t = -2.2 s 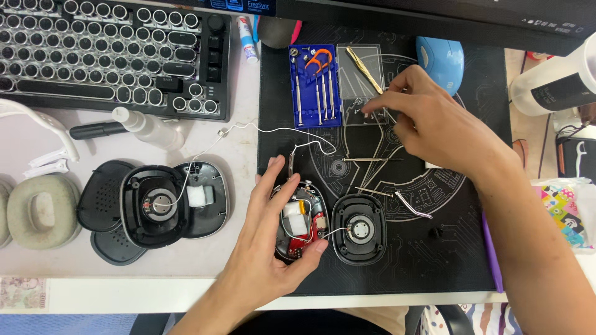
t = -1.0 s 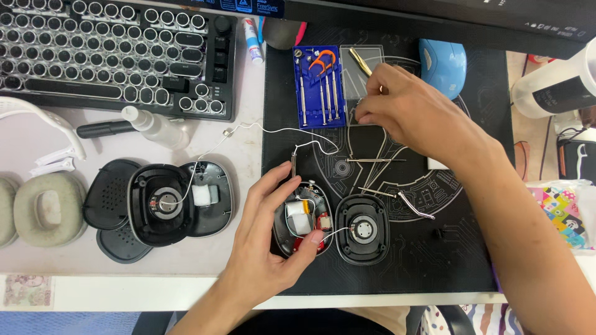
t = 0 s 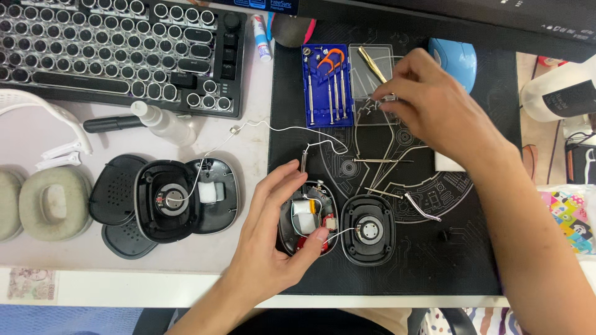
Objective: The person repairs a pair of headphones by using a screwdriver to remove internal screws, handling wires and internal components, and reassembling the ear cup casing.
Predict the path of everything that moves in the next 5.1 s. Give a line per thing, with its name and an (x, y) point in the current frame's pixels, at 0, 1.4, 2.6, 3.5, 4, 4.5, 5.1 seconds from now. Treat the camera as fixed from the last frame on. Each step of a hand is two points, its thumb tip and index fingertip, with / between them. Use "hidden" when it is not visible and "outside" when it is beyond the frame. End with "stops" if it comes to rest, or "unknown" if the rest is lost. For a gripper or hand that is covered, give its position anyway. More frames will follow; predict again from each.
left hand: (322, 227)/(305, 177) (329, 250)/(329, 243) (308, 290)/(318, 286) (320, 270)/(294, 201) (318, 265)/(295, 200) (314, 262)/(294, 200) (313, 262)/(288, 203)
right hand: (384, 108)/(377, 96) (342, 246)/(339, 240) (330, 284)/(323, 280) (323, 188)/(314, 186) (319, 190)/(318, 190) (321, 188)/(324, 203) (316, 186)/(325, 203)

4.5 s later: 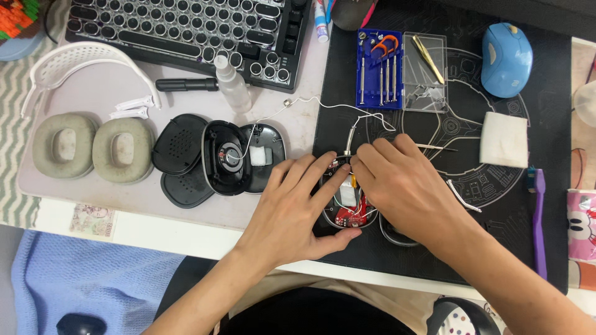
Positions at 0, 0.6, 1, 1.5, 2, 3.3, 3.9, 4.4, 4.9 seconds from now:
left hand: (360, 229)/(345, 169) (359, 228)/(339, 171) (359, 230)/(338, 171) (359, 230)/(341, 170) (360, 229)/(345, 170) (362, 230)/(349, 173) (362, 231)/(365, 219) (357, 226)/(356, 219) (352, 220)/(354, 219)
right hand: (370, 163)/(370, 178) (363, 162)/(369, 180) (366, 160)/(372, 186) (367, 176)/(358, 162) (377, 169)/(364, 165) (424, 95)/(427, 97) (367, 234)/(372, 234) (362, 225)/(367, 225) (361, 223)/(362, 221)

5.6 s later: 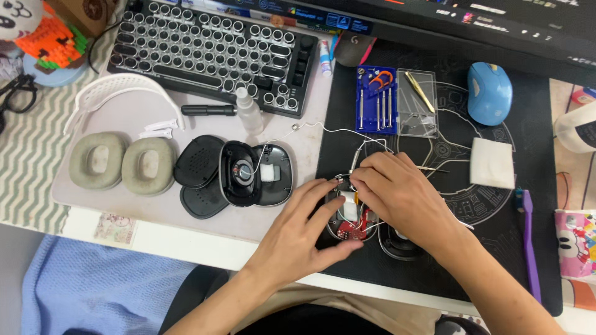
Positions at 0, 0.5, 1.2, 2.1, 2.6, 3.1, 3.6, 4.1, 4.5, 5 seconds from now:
thin silver precision screwdriver: (429, 168) (429, 168) (429, 168) (429, 168) (429, 168) (420, 166) (444, 197) (424, 161) (381, 100) (373, 113)
left hand: (362, 243)/(343, 201) (362, 244)/(343, 205) (361, 245)/(345, 210) (363, 243)/(344, 206) (364, 244)/(346, 207) (363, 247)/(351, 187) (362, 245)/(349, 186) (361, 250)/(348, 187) stops
right hand: (354, 182)/(355, 180) (355, 179)/(355, 185) (349, 181)/(357, 201) (350, 184)/(360, 197) (413, 183)/(406, 174) (425, 167)/(417, 162) (439, 202)/(436, 189) (432, 171)/(431, 172) (377, 107)/(382, 104) (405, 286)/(411, 187)

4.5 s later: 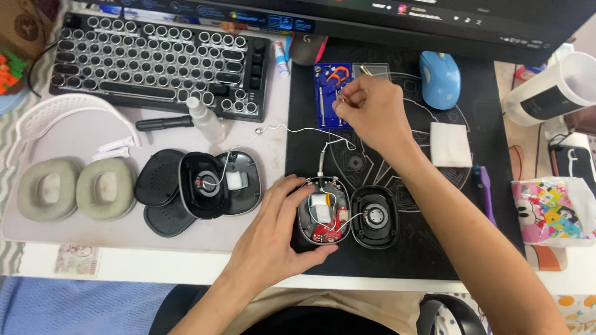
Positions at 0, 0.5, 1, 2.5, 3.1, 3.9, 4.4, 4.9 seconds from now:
thin silver precision screwdriver: (339, 97) (332, 110) stops
silver precision screwdriver: hidden hidden (377, 171) (341, 174) (342, 173) hidden hidden hidden
right hand: (337, 103)/(341, 101) (381, 274)/(375, 178) (389, 179)/(378, 169) (327, 179)/(334, 174) (323, 172)/(355, 182) (358, 176)/(351, 186) (350, 171)/(355, 186) (350, 171)/(344, 183)

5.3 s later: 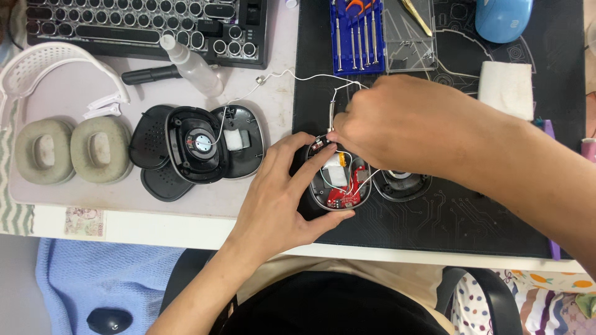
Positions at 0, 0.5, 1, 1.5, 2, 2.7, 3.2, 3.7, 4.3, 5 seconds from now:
left hand: (352, 210)/(333, 148) (352, 212)/(332, 149) (350, 210)/(329, 155) (348, 212)/(325, 147) (348, 211)/(324, 148) (347, 211)/(324, 146) (347, 213)/(325, 150) (348, 212)/(324, 149) (347, 210)/(331, 152) (347, 213)/(320, 173)
right hand: (373, 125)/(374, 137) (325, 132)/(370, 140) (358, 132)/(364, 137) (358, 130)/(369, 138) (345, 133)/(368, 124) (348, 131)/(357, 136) (323, 137)/(369, 129) (323, 142)/(363, 125) (361, 125)/(353, 140) (327, 130)/(357, 130)

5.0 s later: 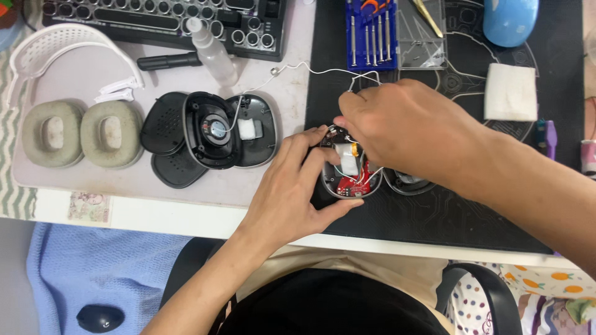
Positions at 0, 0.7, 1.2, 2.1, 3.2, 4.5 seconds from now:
left hand: (360, 202)/(335, 162) (360, 201)/(347, 140) (359, 199)/(347, 139) (359, 200)/(346, 139) (366, 202)/(351, 144) (364, 203)/(343, 134)
right hand: (341, 122)/(371, 122) (354, 130)/(387, 125) (357, 129)/(388, 132) (357, 125)/(388, 126) (350, 114)/(370, 115) (432, 112)/(427, 100)

